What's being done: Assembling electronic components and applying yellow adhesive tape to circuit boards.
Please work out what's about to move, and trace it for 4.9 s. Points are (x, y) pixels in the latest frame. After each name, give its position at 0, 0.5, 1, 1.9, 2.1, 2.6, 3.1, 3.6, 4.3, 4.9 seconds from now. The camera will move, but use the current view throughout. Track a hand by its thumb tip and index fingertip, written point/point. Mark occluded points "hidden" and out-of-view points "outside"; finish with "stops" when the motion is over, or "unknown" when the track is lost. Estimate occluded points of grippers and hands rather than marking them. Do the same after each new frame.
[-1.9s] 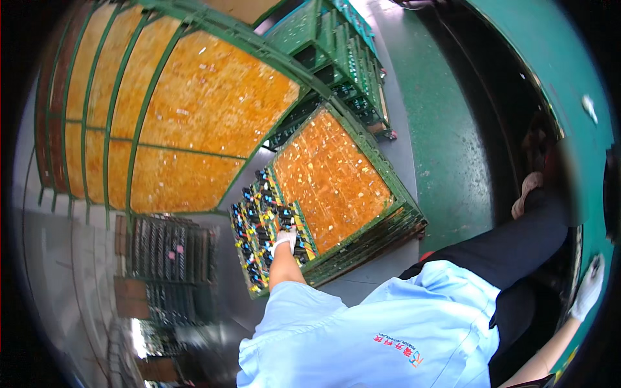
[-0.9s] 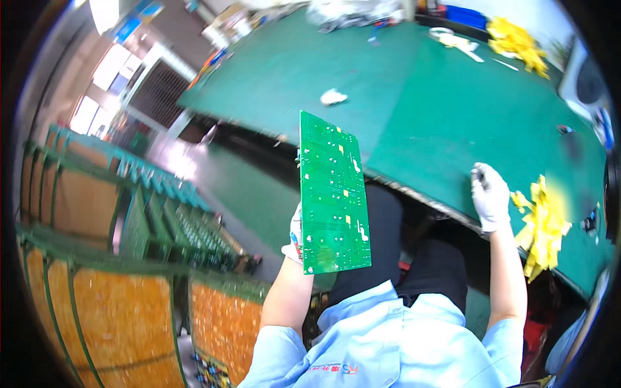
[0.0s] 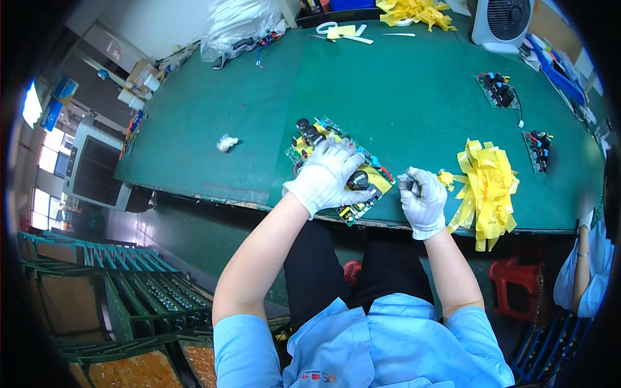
green circuit board with black capacitors: (342, 170) (333, 199) (339, 200) (333, 203) (333, 202) (331, 199) (335, 197) (332, 200) (323, 212) (325, 211)
flat metal blade tool: (410, 183) (409, 184) (389, 195) (385, 179) (335, 166) (330, 164) (363, 271) (399, 199) (386, 222) (382, 223)
long yellow tape strip: (364, 163) (338, 177) (343, 180) (335, 180) (322, 178) (323, 175) (337, 176) (336, 181) (332, 192) (334, 191)
left hand: (367, 188)/(360, 154) (365, 206)/(347, 187) (309, 182)/(303, 169) (312, 265)/(302, 267) (324, 261)/(320, 253) (305, 256)/(288, 239) (288, 256)/(279, 242) (372, 199)/(370, 183) (359, 212)/(349, 211) (363, 206)/(347, 210)
right hand: (403, 179)/(410, 170) (398, 179)/(407, 170) (377, 198)/(383, 182) (378, 178)/(383, 167) (341, 171)/(344, 164) (330, 175)/(343, 170) (367, 271)/(376, 269) (408, 208)/(409, 194) (398, 233)/(395, 219) (394, 234)/(391, 220)

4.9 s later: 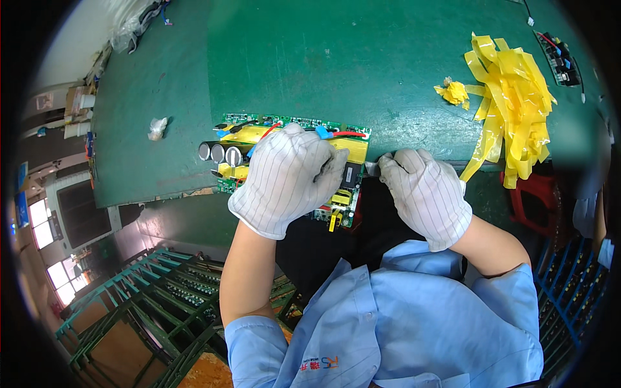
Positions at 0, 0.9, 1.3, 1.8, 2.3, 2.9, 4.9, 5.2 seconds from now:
green circuit board with black capacitors: (291, 170) (287, 168) (299, 168) (310, 165) (312, 163) (302, 164) (295, 149) (291, 151)
flat metal blade tool: (374, 169) (348, 141) (344, 140) hidden hidden hidden hidden (542, 140)
long yellow tape strip: (294, 142) (314, 144) (302, 142) (292, 145) (272, 150) (227, 160) hidden (522, 104)
left hand: (339, 156)/(318, 169) (285, 124)/(303, 102) (242, 125)/(248, 109) (264, 116)/(262, 121) (274, 121)/(267, 120) (220, 103)/(223, 79) (184, 120)/(187, 97) (176, 120)/(207, 90)
right hand: (393, 181)/(385, 163) (381, 159)/(350, 140) (380, 159)/(348, 142) (351, 159)/(326, 144) (321, 165)/(295, 147) (293, 157)/(257, 147) unknown

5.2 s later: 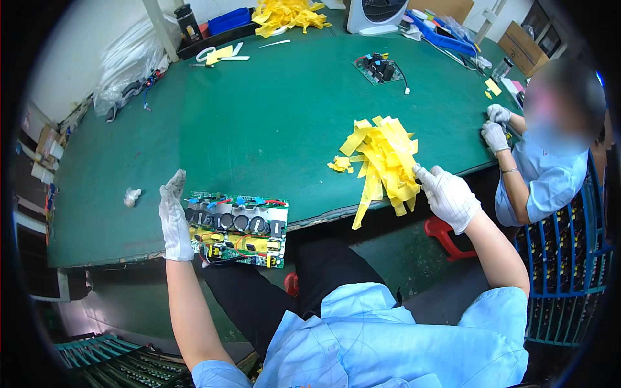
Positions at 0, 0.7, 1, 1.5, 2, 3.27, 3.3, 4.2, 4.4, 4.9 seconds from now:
green circuit board with black capacitors: (236, 229) (238, 229) (234, 230) (229, 225) (163, 224) (198, 182) (198, 178) (220, 186) stops
flat metal blade tool: (418, 172) (429, 185) (335, 215) (272, 146) hidden hidden hidden hidden hidden hidden
left hand: (159, 187)/(178, 173) (227, 230)/(214, 215) (256, 230)/(241, 202) (300, 242)/(282, 211) (157, 259)/(154, 226) (179, 206)/(156, 199) (179, 200)/(155, 194) (208, 202)/(196, 177) (210, 192)/(199, 179) (204, 182)/(196, 179)
right hand: (430, 187)/(417, 171) (426, 202)/(429, 170) (336, 222)/(335, 192) (279, 167)/(275, 144) (261, 174)/(255, 150) (256, 162)/(240, 157) (257, 161)/(241, 155) (245, 173)/(241, 159) (229, 173)/(217, 149) (221, 177)/(214, 161)

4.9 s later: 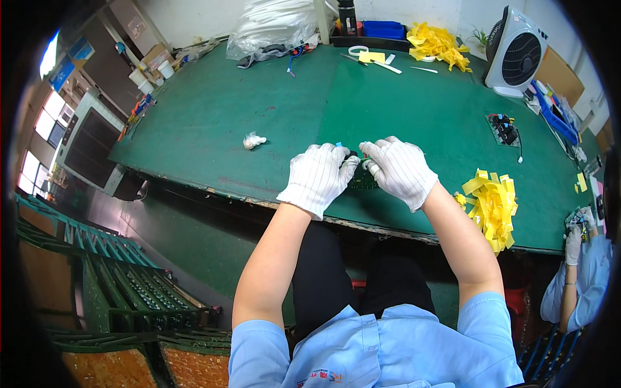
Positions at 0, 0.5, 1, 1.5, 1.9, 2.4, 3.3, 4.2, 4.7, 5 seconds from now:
green circuit board with black capacitors: (361, 173) (361, 173) (359, 174) (358, 168) (360, 165) (404, 156) (374, 206) (380, 213) (384, 221) (384, 227)
green circuit board with black capacitors: hidden hidden hidden hidden hidden (355, 150) (316, 102) (346, 131) stops
flat metal blade tool: hidden hidden hidden (427, 182) (427, 182) (427, 182) (427, 182) (416, 169) (415, 230) (402, 231)
short yellow tape strip: hidden hidden hidden hidden hidden hidden (378, 192) (394, 210) (402, 215) (400, 220)
left hand: (352, 160)/(343, 154) (354, 160)/(338, 158) (352, 161)/(335, 161) (352, 166)/(335, 162) (357, 158)/(338, 160) (377, 140)/(354, 149) (328, 109)/(312, 103) (396, 231)/(386, 221) (412, 193)/(409, 188) (409, 196)/(409, 193)
right hand: (369, 164)/(367, 148) (365, 158)/(364, 149) (361, 161)/(365, 153) (365, 163)/(364, 159) (366, 158)/(368, 156) (381, 140)/(387, 138) (337, 241)/(337, 221) (421, 176)/(422, 172) (419, 242)/(424, 226) (412, 245)/(410, 229)

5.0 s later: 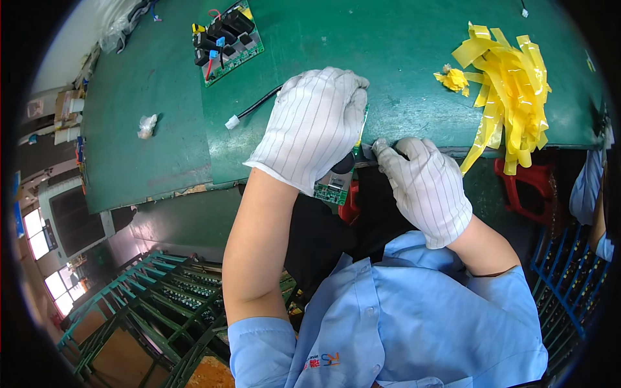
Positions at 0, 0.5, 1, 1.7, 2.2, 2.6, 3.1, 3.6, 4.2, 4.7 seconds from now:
green circuit board with black capacitors: (335, 160) (336, 160) (334, 159) (333, 154) (331, 152) (335, 146) (322, 141) stops
flat metal blade tool: (369, 151) (368, 156) (368, 156) (365, 149) (356, 143) hidden hidden hidden hidden hidden
short yellow tape strip: (358, 139) (357, 138) (357, 134) (357, 133) (343, 133) (343, 121) (324, 120) (323, 117) (316, 121) (332, 118)
left hand: (359, 95)/(358, 88) (359, 89)/(357, 80) (357, 90)/(356, 81) (354, 87)/(356, 78) (342, 77)/(349, 61) (320, 76)/(329, 57) (295, 96)/(288, 67) (302, 105)/(286, 64) (285, 105)/(265, 60) (291, 80)/(279, 50)
right hand: (392, 170)/(381, 146) (393, 173)/(379, 150) (388, 173)/(378, 152) (387, 169)/(375, 145) (387, 154)/(363, 127) (378, 148)/(352, 129) (374, 143)/(347, 119) (359, 138)/(331, 117) (394, 159)/(376, 143) (416, 142)/(382, 97)

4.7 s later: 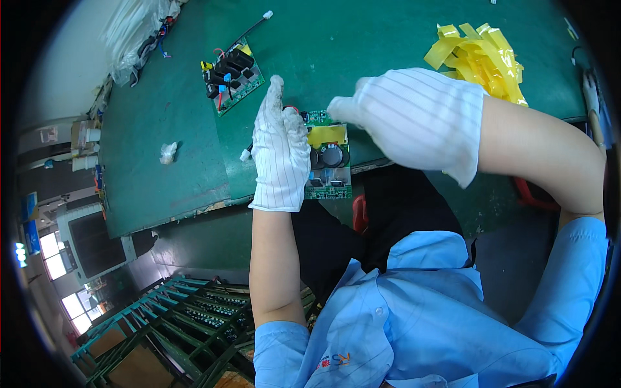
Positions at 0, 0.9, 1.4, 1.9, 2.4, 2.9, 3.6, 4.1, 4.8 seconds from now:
green circuit board with black capacitors: (322, 155) (311, 157) (311, 160) (314, 156) (313, 156) (312, 156) (291, 160) (284, 164) (282, 165)
flat metal blade tool: hidden (335, 145) (331, 160) (474, 32) (511, 84) (514, 94) (373, 154) (307, 154) (303, 153)
short yellow tape strip: (327, 135) (307, 142) (305, 143) (405, 23) (484, 58) hidden hidden hidden hidden
left hand: (288, 107)/(276, 82) (303, 170)/(276, 142) (332, 174)/(281, 140) (331, 175)/(280, 138) (323, 171)/(310, 136) (319, 173)/(321, 139) (243, 167)/(267, 140) (262, 164)/(282, 142) (270, 167)/(285, 147)
right hand: (396, 144)/(360, 111) (345, 136)/(321, 136) (344, 153)/(328, 147) (457, 26)/(436, 16) (512, 85)/(500, 65) (512, 106)/(500, 62) (379, 163)/(368, 139) (322, 162)/(309, 145) (322, 161)/(297, 136)

